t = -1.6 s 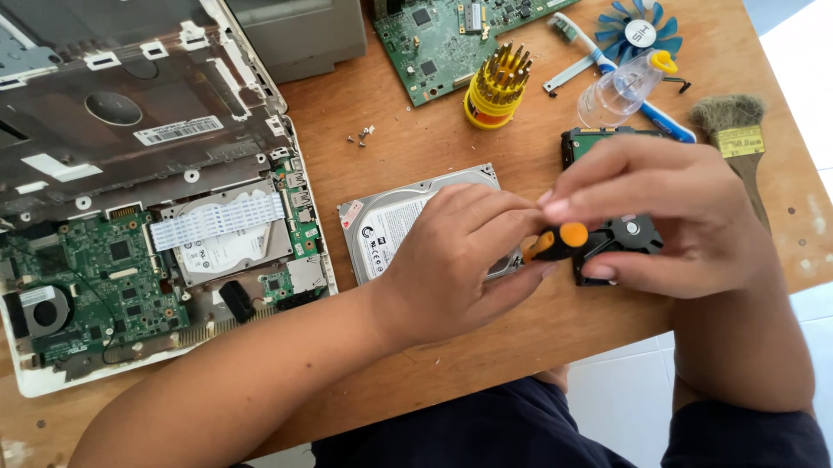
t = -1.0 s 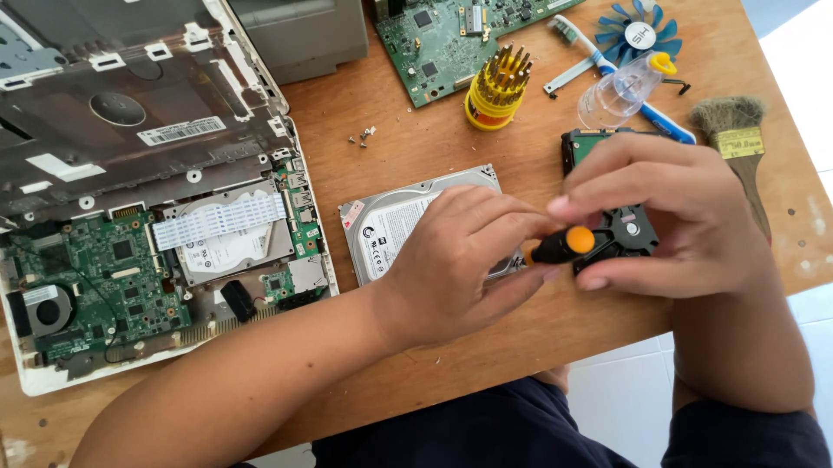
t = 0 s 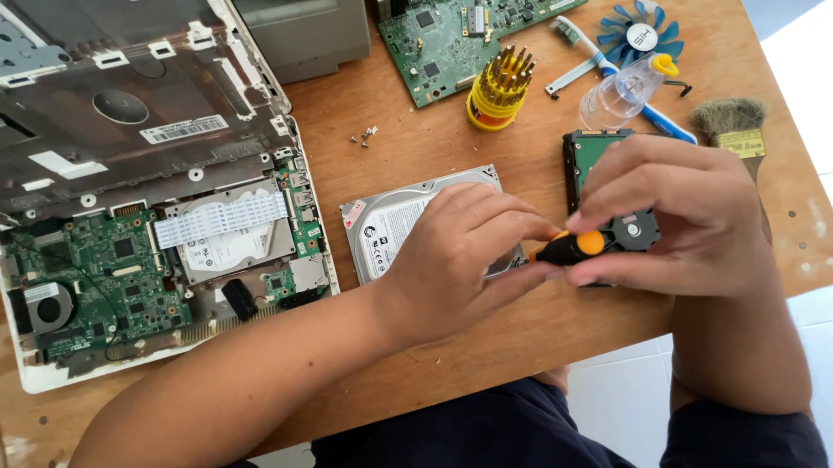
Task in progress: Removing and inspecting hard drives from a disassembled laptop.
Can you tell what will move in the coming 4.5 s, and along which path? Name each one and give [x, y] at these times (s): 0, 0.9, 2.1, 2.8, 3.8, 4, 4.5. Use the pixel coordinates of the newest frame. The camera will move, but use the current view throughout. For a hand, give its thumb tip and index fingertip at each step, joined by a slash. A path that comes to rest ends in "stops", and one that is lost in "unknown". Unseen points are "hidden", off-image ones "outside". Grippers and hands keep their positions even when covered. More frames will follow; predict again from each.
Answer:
left hand: [551, 272]/[547, 237] [555, 274]/[559, 236] [545, 259]/[551, 215] [546, 267]/[553, 234] stops
right hand: [568, 289]/[587, 231] [559, 289]/[582, 230] [592, 252]/[579, 219] [570, 277]/[593, 221] [576, 271]/[579, 240] [572, 273]/[579, 236] [568, 277]/[576, 233]

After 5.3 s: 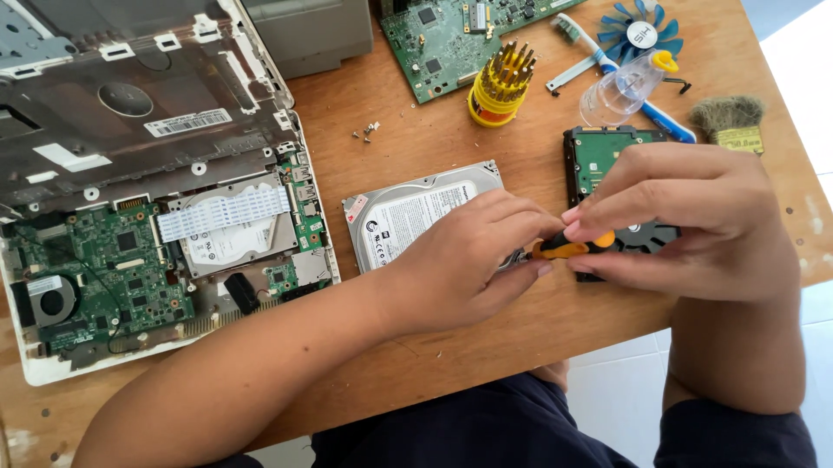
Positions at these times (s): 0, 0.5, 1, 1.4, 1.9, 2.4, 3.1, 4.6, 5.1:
orange and black screwdriver: [565, 246] [562, 250] [570, 246] [573, 240] [575, 242] [579, 238] [577, 246] [588, 221] [594, 241]
left hand: [539, 269]/[562, 231] [542, 269]/[557, 240] [539, 269]/[565, 242] [468, 304]/[503, 206] [459, 291]/[479, 185] [459, 289]/[477, 186] [462, 287]/[480, 186] [351, 128]/[359, 129] [503, 218]/[507, 222]
right hand: [571, 267]/[577, 232] [596, 280]/[578, 241] [571, 274]/[593, 220] [558, 241]/[612, 217] [571, 219]/[601, 220] [538, 241]/[580, 212] [565, 240]/[592, 233] [582, 233]/[599, 190] [524, 208]/[533, 196]

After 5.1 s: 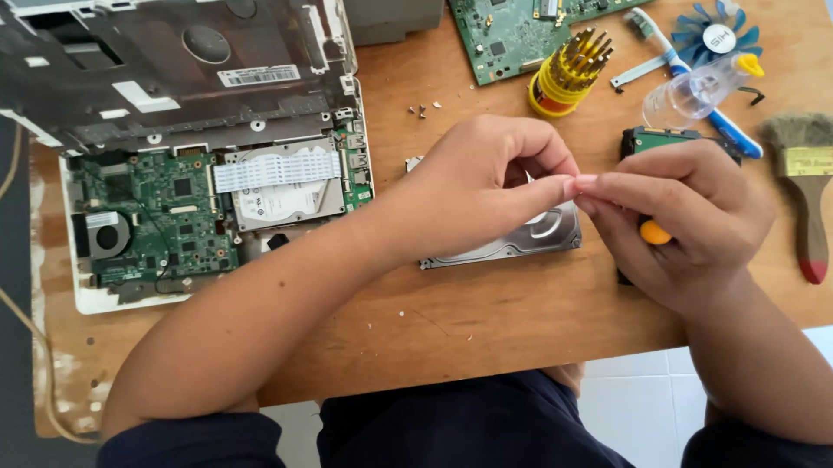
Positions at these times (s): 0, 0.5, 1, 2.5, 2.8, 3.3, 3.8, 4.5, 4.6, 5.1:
orange and black screwdriver: [651, 230] [654, 233] [552, 264] [565, 266] [567, 260] [616, 236] [584, 239] [582, 241] [583, 243] [572, 246]
small silver screw: [574, 186] [584, 188] [502, 248] [508, 250] stops
left hand: [565, 194]/[567, 200] [571, 196]/[576, 198] [492, 179]/[482, 150] [472, 266]/[482, 239] [470, 270]/[487, 242] [472, 273]/[491, 250] [474, 276]/[493, 250] stops
right hand: [579, 193]/[593, 180] [591, 188]/[606, 185] [523, 256]/[517, 251] [533, 255]/[519, 250] [540, 260]/[515, 242] [627, 259]/[625, 201] [582, 252]/[585, 206] [575, 257]/[578, 209] [573, 259]/[576, 209] [589, 268]/[562, 205]

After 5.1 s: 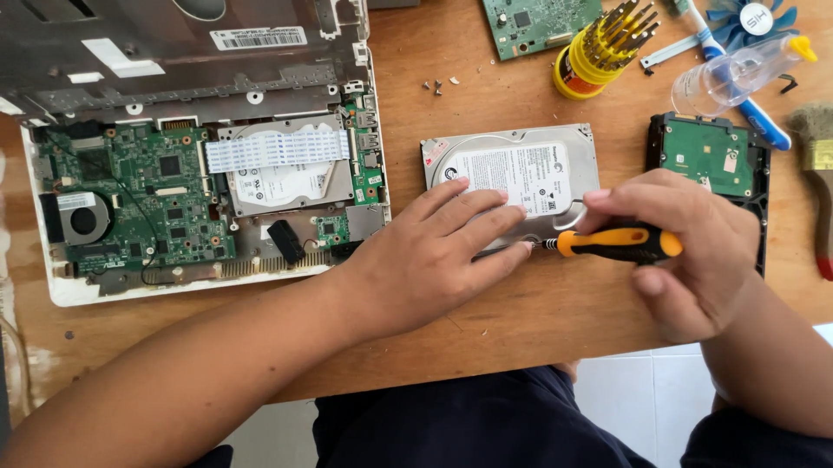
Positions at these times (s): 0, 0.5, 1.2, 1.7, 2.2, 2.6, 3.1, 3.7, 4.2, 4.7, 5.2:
orange and black screwdriver: [609, 242] [603, 240] [606, 246] [608, 245] [604, 248] [603, 242] [602, 243] [601, 246] [608, 245] [608, 252] [597, 255]
right hand: [630, 267]/[598, 195] [630, 273]/[621, 207] [609, 275]/[642, 229] [632, 259]/[675, 220] [604, 270]/[649, 223] [668, 251]/[656, 235] [639, 272]/[647, 243] [653, 275]/[640, 238] [605, 272]/[642, 234] [602, 281]/[633, 222] [633, 273]/[621, 244]

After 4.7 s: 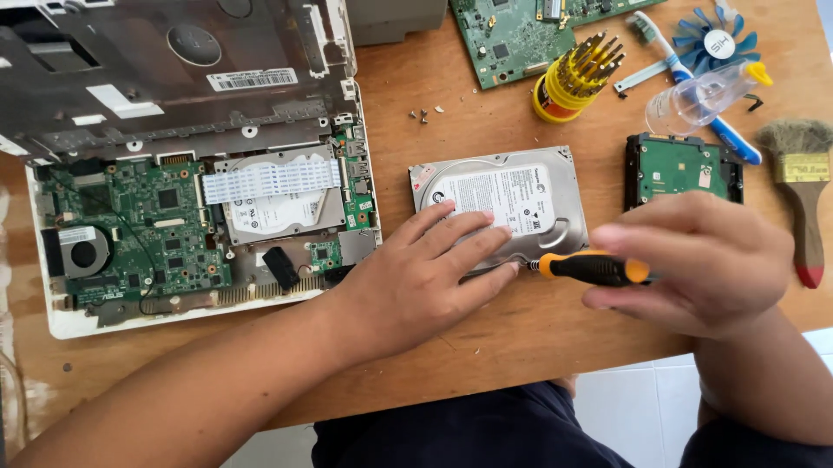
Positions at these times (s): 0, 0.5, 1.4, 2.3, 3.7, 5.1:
orange and black screwdriver: [586, 266] [574, 270] [576, 281] [579, 273] [593, 247] [566, 250]
right hand: [582, 294]/[606, 238] [608, 286]/[595, 259] [558, 311]/[576, 267] [618, 297]/[569, 245] [581, 255]/[601, 204] [569, 263]/[581, 235]

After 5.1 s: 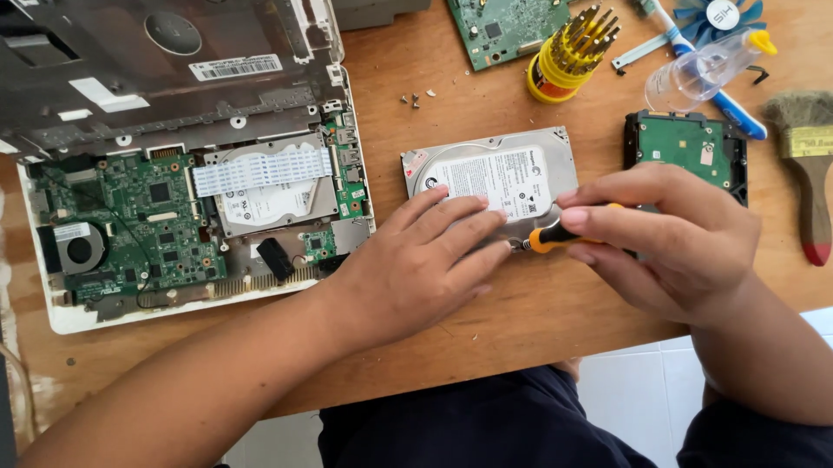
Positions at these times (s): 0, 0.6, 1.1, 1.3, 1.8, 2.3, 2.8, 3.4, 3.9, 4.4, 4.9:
orange and black screwdriver: [560, 233] [573, 232] [581, 244] [577, 248] [583, 241] [566, 226] [693, 172] hidden hidden hidden hidden
left hand: [481, 282]/[500, 238] [599, 262]/[591, 190] [568, 270]/[585, 171] [559, 277]/[586, 173] [541, 256]/[607, 148] [445, 105]/[474, 40] [409, 99]/[402, 111] [445, 141]/[442, 122] [398, 258]/[387, 255] [395, 266]/[392, 266] [407, 273]/[404, 281]
right hand: [564, 247]/[574, 218] [570, 251]/[608, 202] [599, 272]/[610, 231] [589, 282]/[606, 233] [567, 255]/[607, 217] [564, 235]/[601, 191] [738, 145]/[709, 111] [561, 212]/[546, 193] [528, 237]/[537, 213] [538, 231]/[549, 215] [545, 234]/[555, 212]

